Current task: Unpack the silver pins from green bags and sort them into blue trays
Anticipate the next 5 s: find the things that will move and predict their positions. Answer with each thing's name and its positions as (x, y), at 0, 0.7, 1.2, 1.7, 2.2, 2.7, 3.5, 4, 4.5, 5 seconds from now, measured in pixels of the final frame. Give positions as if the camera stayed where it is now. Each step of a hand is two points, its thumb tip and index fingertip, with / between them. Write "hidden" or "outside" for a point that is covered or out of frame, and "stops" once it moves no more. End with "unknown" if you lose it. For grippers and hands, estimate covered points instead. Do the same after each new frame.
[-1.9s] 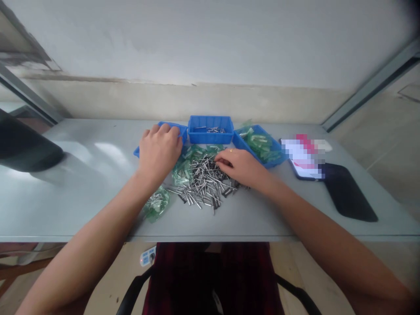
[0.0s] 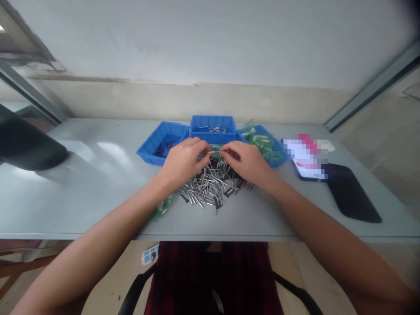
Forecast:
left hand: (208, 155)/(207, 156) (210, 153)/(211, 144) (217, 154)/(217, 154) (216, 154)/(216, 154) (213, 157)/(214, 157) (216, 153)/(214, 154) (212, 155)/(210, 156) stops
right hand: (224, 154)/(221, 157) (220, 157)/(219, 161) (219, 156)/(222, 163) (220, 158)/(215, 154) (223, 160)/(212, 154) (223, 160)/(215, 156) (224, 159)/(212, 147) (222, 162)/(213, 150) (222, 165)/(211, 159) (224, 159)/(213, 148)

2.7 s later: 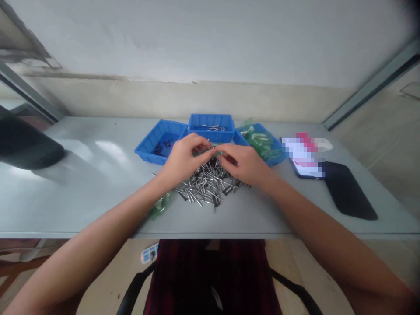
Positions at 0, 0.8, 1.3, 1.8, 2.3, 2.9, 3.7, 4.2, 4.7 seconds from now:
right hand: (221, 158)/(214, 155) (223, 158)/(211, 146) (220, 161)/(212, 149) (221, 163)/(210, 158) (223, 157)/(212, 146) (221, 155)/(215, 155) (221, 158)/(223, 162) (217, 161)/(217, 153) (217, 167)/(213, 161)

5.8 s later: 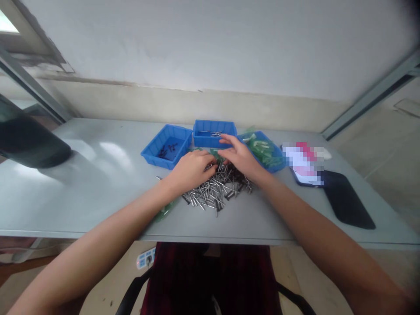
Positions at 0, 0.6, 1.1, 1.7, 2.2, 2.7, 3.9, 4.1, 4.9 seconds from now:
silver pin: hidden hidden hidden (223, 155) (222, 155) (223, 155) (218, 150) (220, 154) (216, 150)
left hand: (215, 166)/(215, 167) (212, 168)/(214, 166) (212, 169)/(214, 167) (217, 162)/(219, 156) (223, 160)/(224, 159) (222, 159)/(222, 158) (217, 155)/(217, 156) (217, 158)/(218, 159) (214, 150)/(215, 150)
right hand: (219, 151)/(218, 136) (223, 163)/(219, 162) (223, 170)/(219, 166) (231, 156)/(227, 158) (230, 154)/(227, 156) (227, 155)/(225, 155) (224, 162)/(220, 159) (226, 164)/(216, 153) (224, 164)/(216, 148)

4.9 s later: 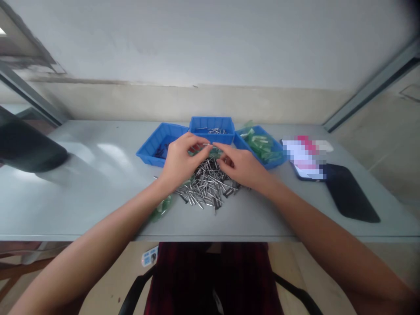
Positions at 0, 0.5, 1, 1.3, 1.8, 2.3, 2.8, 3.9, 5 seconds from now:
silver pin: (211, 146) (211, 151) (209, 151) (211, 148) (210, 150) (208, 156) (208, 151) (211, 148) (214, 154)
left hand: (209, 147)/(211, 146) (210, 148)/(211, 149) (208, 153)/(210, 153) (210, 151)/(209, 154) (208, 150)/(209, 152) (206, 156)/(209, 157) (210, 151)/(210, 153) (209, 151)/(208, 153) (212, 159)/(211, 161)
right hand: (221, 160)/(212, 144) (216, 170)/(207, 164) (221, 163)/(208, 151) (222, 159)/(212, 146) (219, 164)/(210, 153) (220, 165)/(206, 158) (222, 160)/(212, 146) (221, 161)/(212, 143) (222, 158)/(213, 155)

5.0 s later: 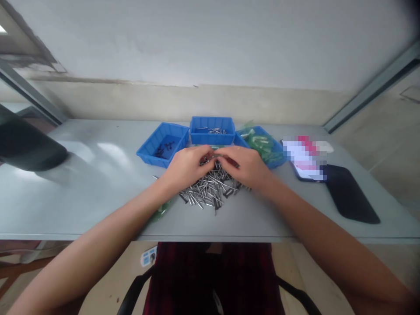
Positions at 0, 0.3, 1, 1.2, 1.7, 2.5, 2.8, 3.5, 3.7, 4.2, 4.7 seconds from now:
silver pin: (215, 155) (215, 155) (218, 148) (218, 147) (219, 146) hidden hidden hidden hidden hidden hidden
left hand: (213, 160)/(211, 162) (213, 158)/(212, 160) (210, 150)/(211, 153) (210, 150)/(211, 152) (210, 149)/(212, 151) (212, 166)/(212, 167) (212, 169)/(213, 168) (212, 169)/(213, 169) (212, 170)/(213, 171) stops
right hand: (223, 159)/(213, 156) (224, 155)/(217, 155) (227, 150)/(223, 151) (228, 149)/(224, 149) (230, 148)/(226, 150) (209, 137)/(214, 119) (217, 148)/(211, 144) (222, 169)/(219, 171) (220, 168)/(219, 171) (219, 169)/(216, 173) (219, 170)/(220, 174)

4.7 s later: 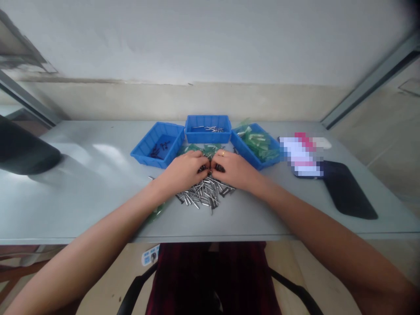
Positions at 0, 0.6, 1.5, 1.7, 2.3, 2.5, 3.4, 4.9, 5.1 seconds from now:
silver pin: hidden (214, 164) (212, 158) (214, 158) (215, 160) (216, 158) (210, 154) (215, 157) (216, 156)
left hand: (207, 171)/(207, 171) (208, 165)/(211, 167) (214, 157)/(211, 162) (214, 158)/(212, 165) (215, 159)/(215, 166) (216, 160)/(217, 165) (210, 147)/(210, 156) (213, 161)/(214, 146) (212, 160)/(212, 144)
right hand: (215, 171)/(216, 174) (220, 163)/(220, 164) (214, 162)/(217, 163) (214, 162)/(214, 156) (214, 161)/(211, 150) (214, 161)/(212, 149) (213, 163)/(211, 158) (219, 161)/(213, 158) (219, 160)/(215, 158)

